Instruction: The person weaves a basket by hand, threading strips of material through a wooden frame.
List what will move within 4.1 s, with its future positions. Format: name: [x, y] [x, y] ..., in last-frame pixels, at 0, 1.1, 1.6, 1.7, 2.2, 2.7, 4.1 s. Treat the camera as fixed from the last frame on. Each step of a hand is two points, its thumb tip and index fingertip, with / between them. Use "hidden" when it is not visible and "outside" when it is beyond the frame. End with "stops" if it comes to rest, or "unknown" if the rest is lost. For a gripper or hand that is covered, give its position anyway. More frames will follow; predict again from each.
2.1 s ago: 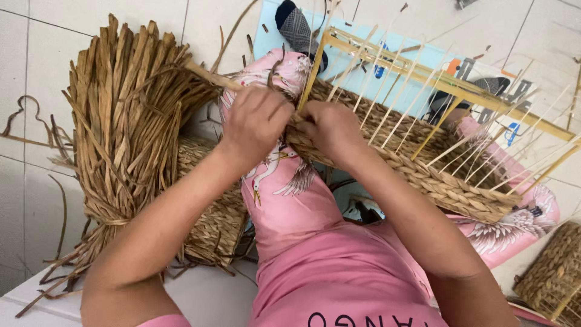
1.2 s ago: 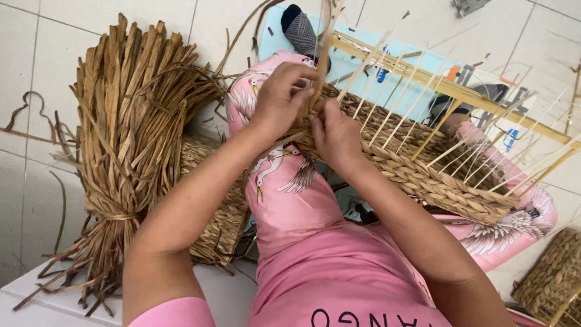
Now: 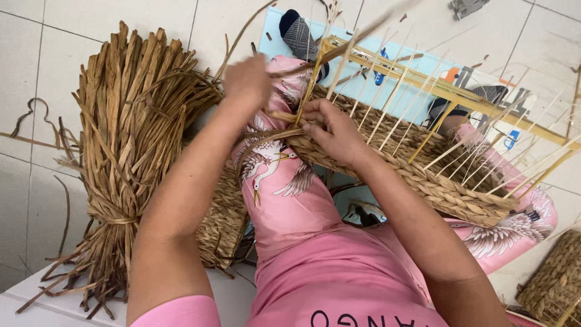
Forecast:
partly woven basket on a frame: [419, 141] [418, 141] [418, 141] [417, 140] [416, 142] [397, 136] [390, 150]
dried reed weaving strands: [318, 62] [244, 88] [232, 77] [229, 78] [219, 93] [343, 63] [365, 148]
left hand: [268, 86]/[261, 73] [294, 141]/[287, 125] [284, 118]/[283, 112] [281, 119]/[280, 111] [252, 114]/[250, 114] [314, 112]/[308, 67] [323, 164]/[298, 129]
right hand: [305, 127]/[306, 109] [310, 126]/[307, 118] [316, 123]/[311, 113] [306, 115]/[304, 101] [288, 118]/[295, 114] [400, 71]/[401, 76] [450, 189]/[456, 188]

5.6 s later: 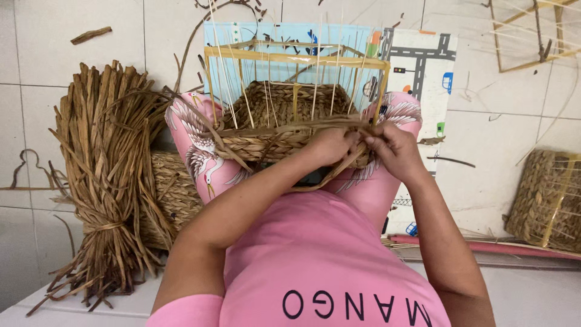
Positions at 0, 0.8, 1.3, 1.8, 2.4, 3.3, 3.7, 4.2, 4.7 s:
dried reed weaving strands: [304, 127] [319, 173] [269, 153] [292, 105] [304, 123] [285, 142] [303, 127] [299, 126] [267, 144]
left hand: [356, 131]/[355, 133] [339, 139]/[337, 141] [324, 132]/[325, 129] [344, 152]/[349, 143] [345, 147]/[354, 146] [319, 135]/[323, 131] [301, 137]/[296, 131] [340, 127]/[344, 122] [335, 149]/[337, 126]
right hand: [367, 139]/[371, 136] [363, 135]/[360, 130] [363, 134]/[366, 133] [352, 132]/[360, 129] [350, 141]/[350, 137] [353, 132]/[355, 124] [336, 138]/[338, 131] [348, 140]/[348, 137] [337, 142]/[332, 133]

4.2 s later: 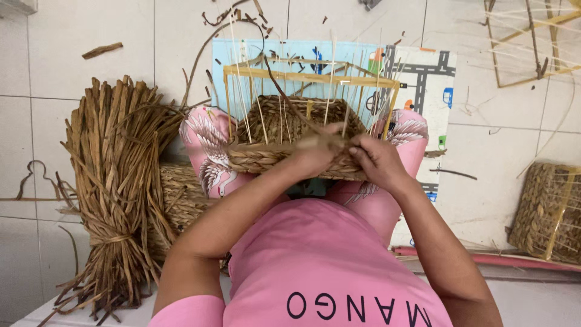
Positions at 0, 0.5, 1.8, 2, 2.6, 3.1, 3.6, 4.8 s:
partly woven basket on a frame: [307, 127] [307, 127] [312, 127] [312, 127] [311, 126] [313, 126] [313, 123] [322, 128]
dried reed weaving strands: [304, 136] [273, 153] [287, 122] [278, 109] [255, 146] [248, 143] [274, 122] [304, 144]
left hand: [344, 138]/[348, 133] [340, 160]/[342, 138] [325, 145]/[329, 145] [314, 131]/[324, 148] [303, 151]/[302, 148] [293, 142]/[296, 137] [268, 153]/[272, 139] [301, 157]/[303, 151]
right hand: [352, 151]/[352, 148] [341, 153]/[336, 144] [336, 152]/[341, 148] [335, 146]/[341, 139] [330, 139]/[327, 134] [330, 140]/[333, 135] [314, 141]/[321, 139] [332, 135]/[331, 127]

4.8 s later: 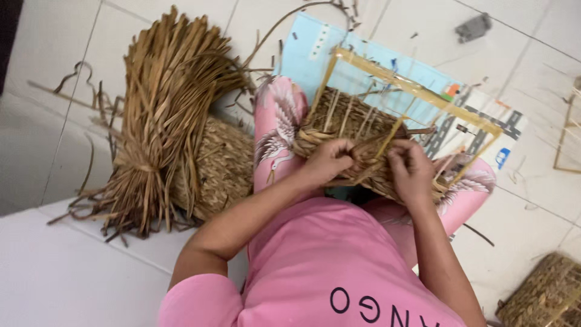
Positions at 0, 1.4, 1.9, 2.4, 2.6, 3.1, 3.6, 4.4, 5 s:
partly woven basket on a frame: [386, 141] [388, 137] [396, 133] [391, 139] [389, 139] [384, 139] [388, 141] [392, 142] [397, 142]
dried reed weaving strands: [361, 150] [341, 166] [333, 144] [322, 151] [321, 150] [315, 146] [314, 147] [360, 153] [366, 120]
left hand: [353, 161]/[357, 156] [225, 121]/[225, 115] [372, 171]/[378, 151] [373, 169]/[372, 160] [370, 162]/[373, 155] [367, 149]/[366, 144] [371, 154]/[370, 154] [352, 138]/[355, 135] [380, 145]/[378, 147]
right hand: [393, 152]/[396, 144] [399, 146]/[397, 141] [386, 166]/[386, 159] [395, 165]/[396, 159] [395, 166]/[395, 160] [383, 160]/[384, 159] [383, 161]/[388, 155] [397, 152]/[402, 145] [381, 160]/[385, 157]

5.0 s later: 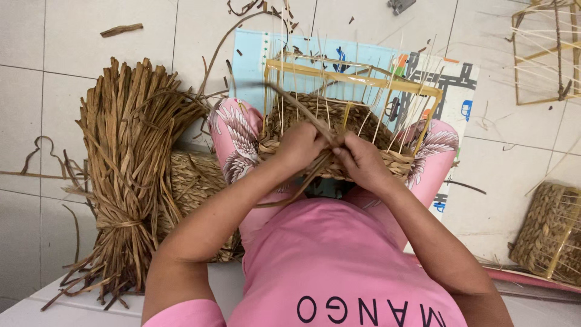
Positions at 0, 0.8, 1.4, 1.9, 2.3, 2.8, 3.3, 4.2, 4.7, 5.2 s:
dried reed weaving strands: [309, 116] [308, 165] [292, 146] [271, 142] [272, 146] [257, 146] [264, 148] [256, 143] [263, 141] [272, 116]
left hand: [329, 136]/[328, 138] [301, 148]/[301, 147] [290, 146]/[298, 141] [314, 178]/[319, 169] [312, 122]/[314, 128] [309, 152]/[308, 131] [294, 169]/[291, 157] [227, 142]/[216, 135] [292, 161]/[294, 143] [300, 133]/[296, 134]
right hand: [335, 150]/[337, 146] [328, 136]/[326, 135] [328, 141]/[335, 136] [316, 144]/[317, 138] [327, 155]/[326, 151] [324, 157]/[314, 143] [314, 139]/[311, 132] [299, 146]/[303, 139] [305, 140]/[312, 136] [307, 151]/[310, 143]

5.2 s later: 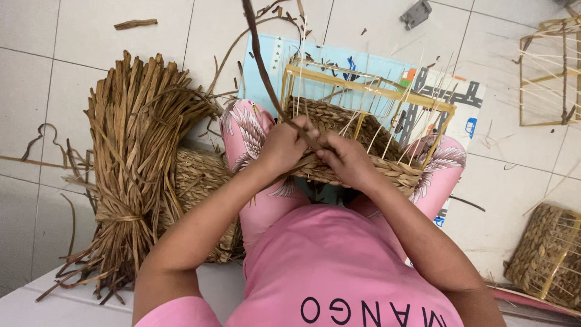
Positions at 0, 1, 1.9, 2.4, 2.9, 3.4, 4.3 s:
dried reed weaving strands: [286, 116] [264, 139] [271, 127] [262, 112] [257, 144] [261, 150] [221, 113]
left hand: [313, 135]/[309, 136] [292, 155]/[297, 147] [275, 142]/[268, 136] [285, 154]/[289, 140] [296, 127]/[299, 125] [294, 131]/[295, 99] [273, 133]/[280, 109]
right hand: [318, 153]/[323, 145] [315, 139]/[316, 137] [300, 144]/[304, 141] [303, 139]/[308, 137] [303, 146]/[303, 139] [305, 149]/[310, 145] [298, 150]/[294, 138]

